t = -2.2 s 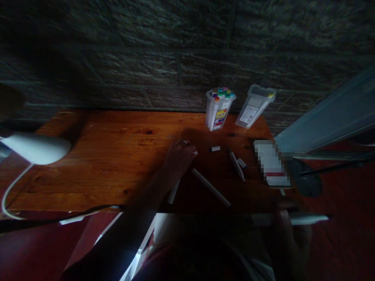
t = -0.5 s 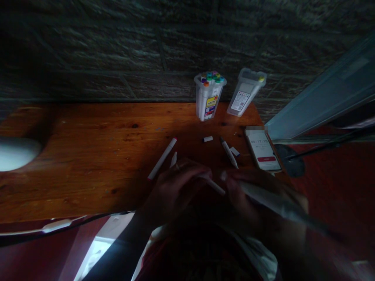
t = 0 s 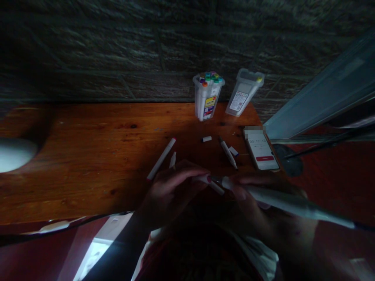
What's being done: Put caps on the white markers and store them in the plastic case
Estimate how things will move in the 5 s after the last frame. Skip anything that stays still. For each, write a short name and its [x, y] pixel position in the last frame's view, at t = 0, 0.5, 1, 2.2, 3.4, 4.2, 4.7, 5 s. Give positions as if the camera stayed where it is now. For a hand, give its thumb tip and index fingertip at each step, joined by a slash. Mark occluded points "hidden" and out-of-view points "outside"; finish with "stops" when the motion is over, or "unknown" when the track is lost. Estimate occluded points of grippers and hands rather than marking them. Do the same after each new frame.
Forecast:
white dual-tip marker with dark blue nibs: [284, 203] [294, 176] [281, 167] [287, 200] [289, 196] [214, 169] stops
white dual-tip marker with pink nibs: [229, 153] [229, 153] [229, 153] [229, 153] [229, 153] [227, 149] [236, 141] [256, 149]
white cap with pink end: [205, 179] [203, 177] [200, 174] [218, 189] [216, 196] [187, 175] [196, 178] [210, 181]
white cap with pink end: [264, 205] [279, 183] hidden hidden hidden hidden hidden hidden
left hand: [200, 184]/[209, 175] [197, 182]/[206, 175] [196, 180]/[203, 171] [216, 195]/[221, 181] [215, 199]/[219, 193] [187, 180]/[191, 170] [196, 184]/[199, 175] [211, 185]/[214, 177]
right hand: [231, 190]/[232, 184] [255, 163]/[255, 160] [253, 168]/[250, 169] [246, 195]/[245, 192] [252, 187]/[251, 183] [218, 159]/[226, 162] [233, 147]/[231, 148] [258, 147]/[260, 159]

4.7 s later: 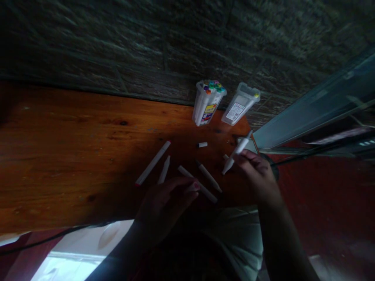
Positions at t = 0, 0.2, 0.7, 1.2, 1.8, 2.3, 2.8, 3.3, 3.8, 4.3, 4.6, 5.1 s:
white dual-tip marker with pink nibs: [237, 153] [258, 162] [281, 178] [295, 211] [331, 213] [308, 193] [246, 179] [219, 173] [219, 173] [219, 172] [226, 193] [217, 219]
white cap with pink end: [193, 187] [209, 191] [218, 196] [217, 198] [213, 204] [212, 205] [181, 197] [180, 204] [183, 201] [185, 190] [180, 184] [189, 212]
white cap with pink end: hidden hidden hidden [291, 224] [307, 216] [300, 207] [270, 193] [249, 184] [234, 177] hidden hidden hidden
left hand: [193, 194]/[197, 183] [210, 196]/[213, 187] [211, 190]/[227, 192] [212, 210]/[218, 193] [207, 212]/[215, 204] [206, 208]/[213, 201] [176, 204]/[185, 191] [181, 208]/[183, 205] [186, 205]/[183, 200] [185, 195]/[188, 188] [180, 186]/[183, 181] [187, 216]/[191, 214]
right hand: [232, 157]/[228, 158] [257, 160]/[257, 171] [267, 177]/[264, 169] [258, 204]/[260, 198] [275, 191]/[274, 189] [273, 190]/[269, 178] unknown

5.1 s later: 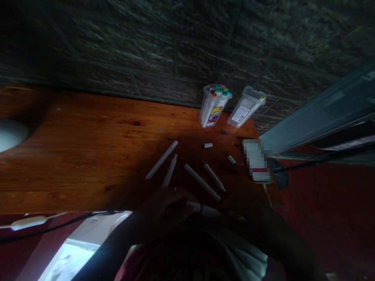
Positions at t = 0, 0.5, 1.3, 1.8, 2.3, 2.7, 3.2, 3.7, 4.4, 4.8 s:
white dual-tip marker with dark blue nibs: [214, 176] [214, 176] [214, 176] [214, 176] [214, 176] [214, 176] [214, 176] [214, 176] [204, 184] [193, 162]
white dual-tip marker with pink nibs: [220, 214] [220, 220] [220, 223] [207, 245] [197, 209] [201, 207] [210, 183] [208, 154] stops
white cap with pink end: [193, 206] [199, 223] [200, 228] [190, 218] [180, 208] [186, 204] [188, 178] [194, 146] stops
white cap with pink end: hidden hidden hidden hidden hidden hidden [231, 188] [228, 177] [223, 164] [223, 164]
left hand: [191, 209]/[195, 208] [199, 224]/[202, 222] [206, 231]/[203, 241] [199, 244]/[205, 247] [184, 174]/[202, 185] [186, 177]/[196, 196] [189, 176]/[188, 173] [183, 179]/[185, 181] [201, 171]/[201, 178] [187, 151]/[193, 157]
right hand: [223, 219]/[217, 214] [234, 215]/[223, 196] [224, 222]/[222, 221] [215, 235]/[208, 242] [221, 209]/[213, 213] [219, 213]/[210, 208] [230, 186]/[225, 185] [218, 166]/[218, 162] [219, 175]/[215, 176] [232, 162]/[230, 160]

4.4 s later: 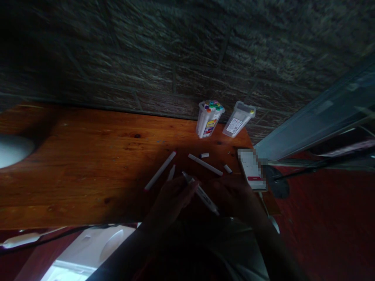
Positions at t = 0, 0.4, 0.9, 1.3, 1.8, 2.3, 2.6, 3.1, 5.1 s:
white dual-tip marker with dark blue nibs: [201, 194] [190, 172] [194, 169] [206, 175] [207, 180] [199, 184] [207, 197] [249, 178] hidden
white cap with dark blue end: [227, 169] [227, 169] [235, 187] [247, 195] [242, 201] [223, 203] [219, 217] hidden hidden
left hand: [197, 181]/[198, 188] [184, 163]/[189, 167] [186, 157]/[191, 163] [197, 166]/[202, 166] [197, 173]/[201, 173] [197, 177]/[201, 176] [206, 186]/[209, 188] [207, 157]/[205, 157] [193, 221]/[201, 208]
right hand: [215, 184]/[211, 186] [228, 171]/[226, 169] [237, 198]/[235, 184] [246, 205]/[247, 193] [243, 210]/[241, 199] [228, 211]/[225, 201] [214, 216]/[208, 205] [253, 194]/[246, 186] [205, 200]/[200, 190]

